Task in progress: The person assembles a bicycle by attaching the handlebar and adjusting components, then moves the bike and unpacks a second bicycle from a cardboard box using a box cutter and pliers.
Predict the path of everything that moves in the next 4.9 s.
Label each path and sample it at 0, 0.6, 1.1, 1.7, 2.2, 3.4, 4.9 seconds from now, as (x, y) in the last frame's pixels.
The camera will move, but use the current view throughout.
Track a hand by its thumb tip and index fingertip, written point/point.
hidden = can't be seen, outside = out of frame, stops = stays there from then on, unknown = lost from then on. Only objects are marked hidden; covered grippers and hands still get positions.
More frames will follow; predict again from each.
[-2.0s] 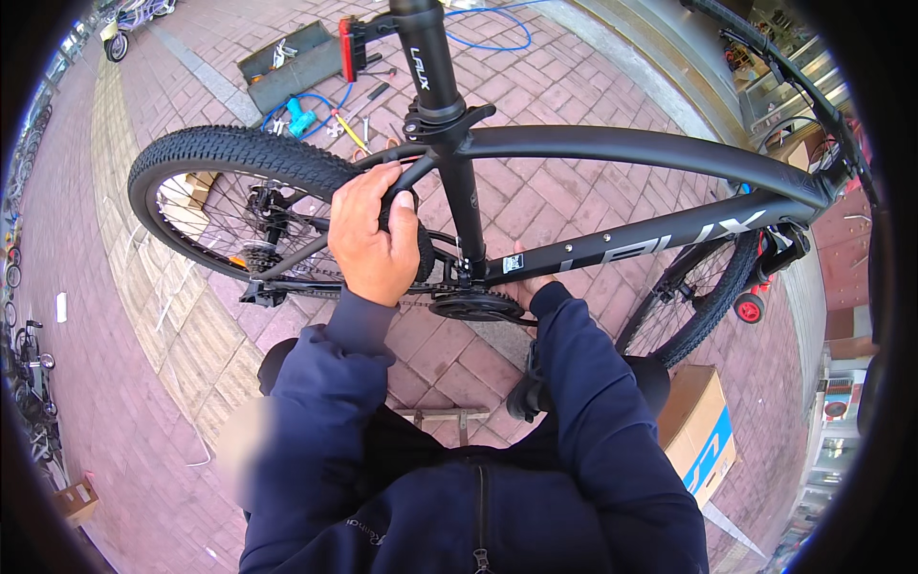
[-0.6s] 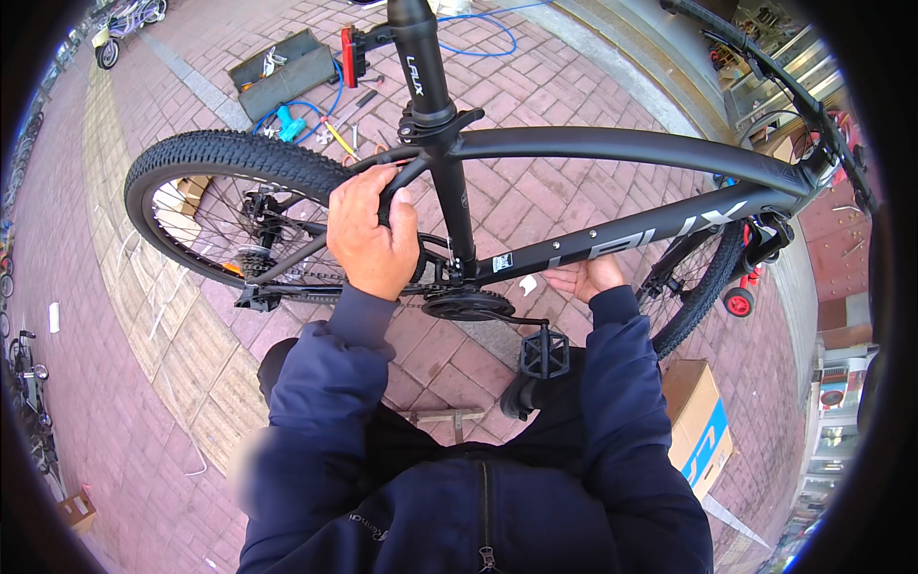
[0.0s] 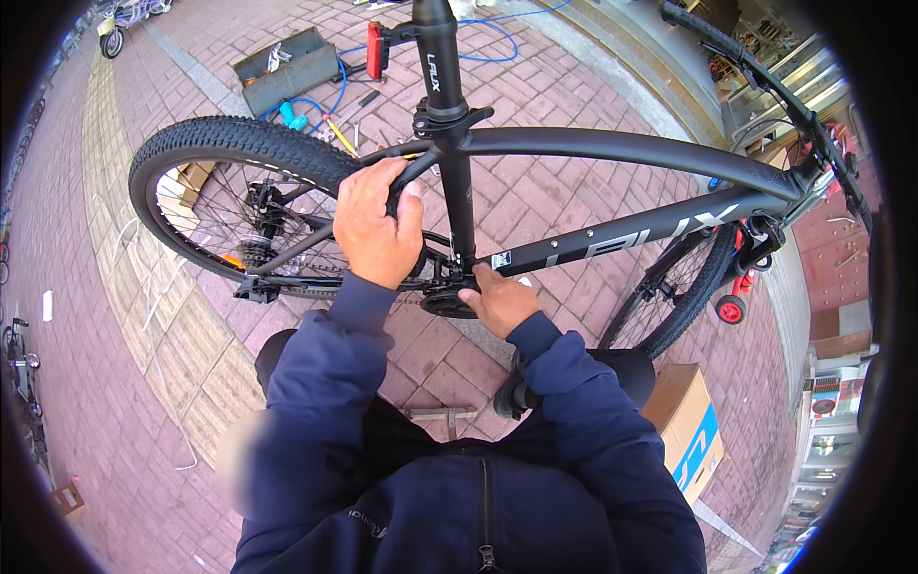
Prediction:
black LAUX mountain bicycle: (567, 194) (564, 190) (521, 167) (487, 103) (506, 162) (626, 174) (698, 196)
left hand: (409, 191)/(401, 165) (413, 191)/(390, 154) (462, 281)/(481, 254) (466, 256)/(470, 251) (503, 272)/(507, 228) (457, 201)/(449, 189) (119, 140)/(173, 178)
right hand: (466, 291)/(481, 275) (675, 278)/(680, 274) (595, 288)/(591, 289) (599, 308)/(596, 303) (585, 298)/(585, 299) (847, 191)/(861, 185) (831, 366)/(850, 357)

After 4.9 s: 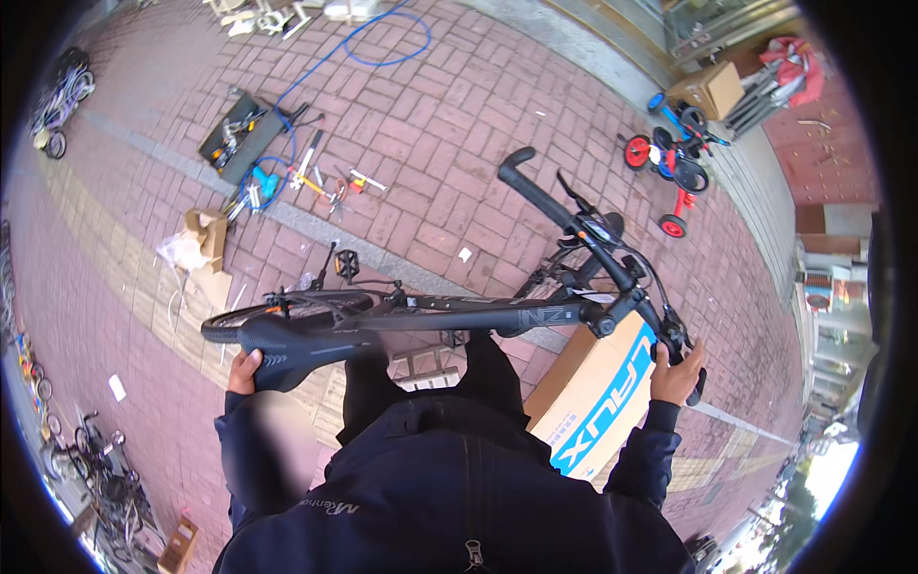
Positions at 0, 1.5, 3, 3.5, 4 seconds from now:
black LAUX mountain bicycle: (452, 313) (441, 311) (212, 352) (204, 340) (193, 332)
left hand: (256, 350)/(270, 338) (221, 334)/(234, 333) (257, 291)/(259, 280) (217, 260)/(224, 262) (280, 301)/(223, 322)
right hand: (663, 345)/(698, 338) (589, 311)/(595, 321) (212, 244)/(235, 244) (474, 218)/(480, 224) (430, 191)/(435, 193)

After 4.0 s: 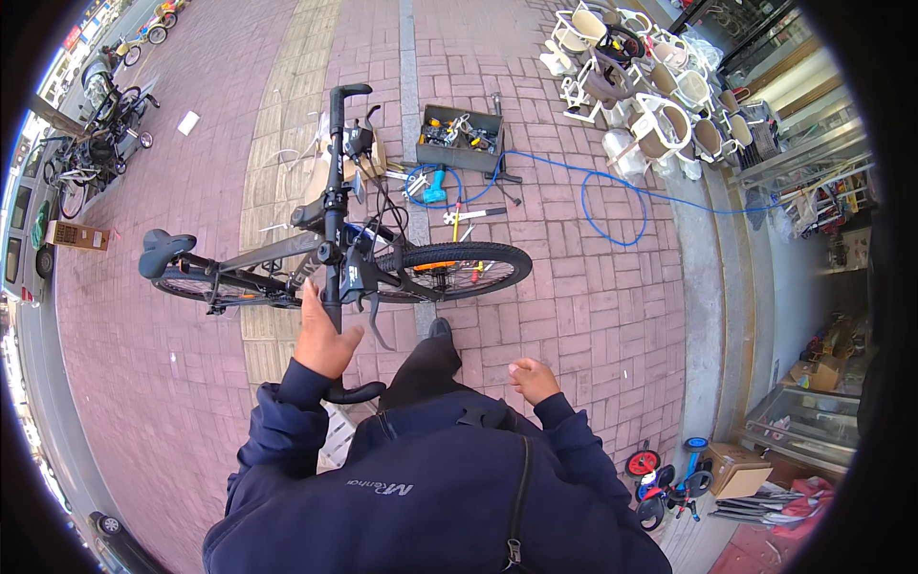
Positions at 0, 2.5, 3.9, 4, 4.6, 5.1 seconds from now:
black LAUX mountain bicycle: (280, 255) (277, 273) (268, 259) (267, 260) (265, 267) (261, 277)
yellow-handled T hex wrench: (478, 270) (465, 217) (355, 185) (354, 184) (351, 177) (348, 189)
left hand: (354, 325)/(305, 279) (292, 410)/(283, 406) (314, 344)/(314, 343) (315, 345)/(314, 345) (321, 343)/(320, 344) (319, 353)/(320, 354)
right hand: (509, 367)/(510, 368) (488, 245)/(476, 248) (358, 183)/(346, 191) (355, 181)/(342, 189) (350, 173)/(338, 181) (344, 185)/(334, 194)

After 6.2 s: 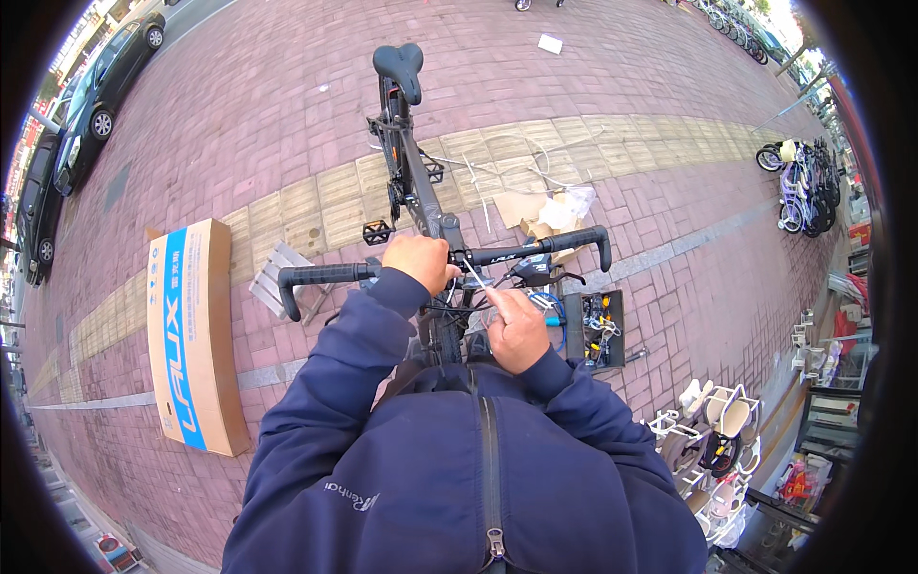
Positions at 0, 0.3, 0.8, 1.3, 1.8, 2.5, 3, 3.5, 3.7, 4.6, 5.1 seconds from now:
yellow-handled T hex wrench: (480, 283) (469, 287) (462, 299) (463, 296) (462, 297) (478, 289) (460, 285) (465, 283) (463, 281) (461, 307) (462, 308)
left hand: (457, 273)/(432, 266) (454, 271)/(434, 262) (451, 268)/(455, 265) (450, 267)/(449, 268) (453, 266)/(455, 258) (463, 263)/(453, 253) (453, 258)/(442, 249) (455, 257)/(442, 247) (452, 258)/(441, 247) (425, 268)/(418, 241) (412, 277)/(406, 252)
right hand: (502, 315)/(490, 289) (487, 320)/(478, 294) (454, 319)/(456, 303) (457, 323)/(458, 308) (462, 331)/(465, 326) (475, 323)/(476, 318) (461, 317)/(459, 307) (462, 318)/(461, 310) (460, 315)/(464, 313) (461, 348)/(466, 343) (458, 343)/(466, 337)

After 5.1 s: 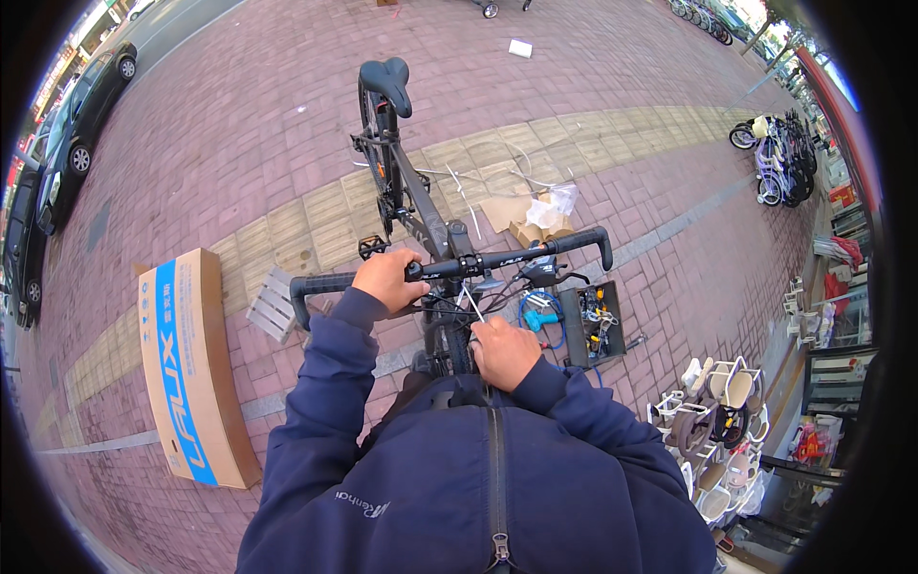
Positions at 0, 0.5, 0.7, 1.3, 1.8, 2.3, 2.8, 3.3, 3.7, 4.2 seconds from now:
black LAUX mountain bicycle: (425, 205) (424, 207) (423, 207) (422, 205) (423, 206) (424, 204) (404, 211) (392, 219) stops
yellow-handled T hex wrench: (476, 311) (472, 310) (471, 309) (472, 308) (471, 317) (606, 240) (583, 223) (586, 212) (586, 217) (582, 219)
left hand: (424, 286)/(415, 263) (424, 286)/(417, 266) (424, 286)/(417, 266) (424, 286)/(417, 264) (423, 288)/(415, 267) (351, 272)/(333, 251) (280, 303)/(285, 322) (276, 317)/(283, 336) stops
right hand: (477, 346)/(483, 339) (472, 344)/(470, 335) (471, 343)/(463, 332) (473, 343)/(473, 340) (474, 356)/(477, 353) (584, 263)/(587, 257) (577, 225)/(580, 231) stops

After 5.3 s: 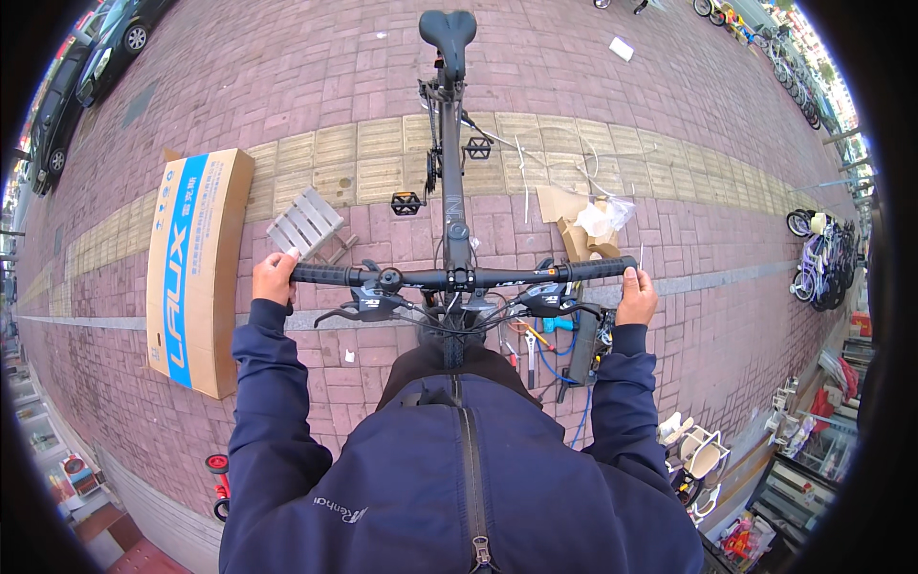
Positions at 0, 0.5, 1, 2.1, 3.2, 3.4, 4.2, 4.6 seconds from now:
black LAUX mountain bicycle: (453, 187) (454, 185) (455, 184) (450, 184) (450, 187) (447, 189) (477, 253) (462, 221)
yellow-handled T hex wrench: (641, 264) (641, 263) (641, 262) (645, 261) (581, 354) (538, 369) (560, 417) (434, 342)
left hand: (293, 250)/(295, 268) (294, 250)/(296, 267) (295, 249)/(296, 267) (299, 255)/(299, 274) (315, 238)/(316, 255) (314, 239)/(315, 255) (416, 320)/(420, 330) (419, 358)/(451, 351)
right hand: (629, 267)/(625, 272) (629, 267)/(625, 271) (629, 267)/(625, 271) (638, 267)/(630, 272) (578, 349)/(569, 360) (543, 371)/(537, 374) (549, 419)/(554, 413) (424, 368)/(434, 364)

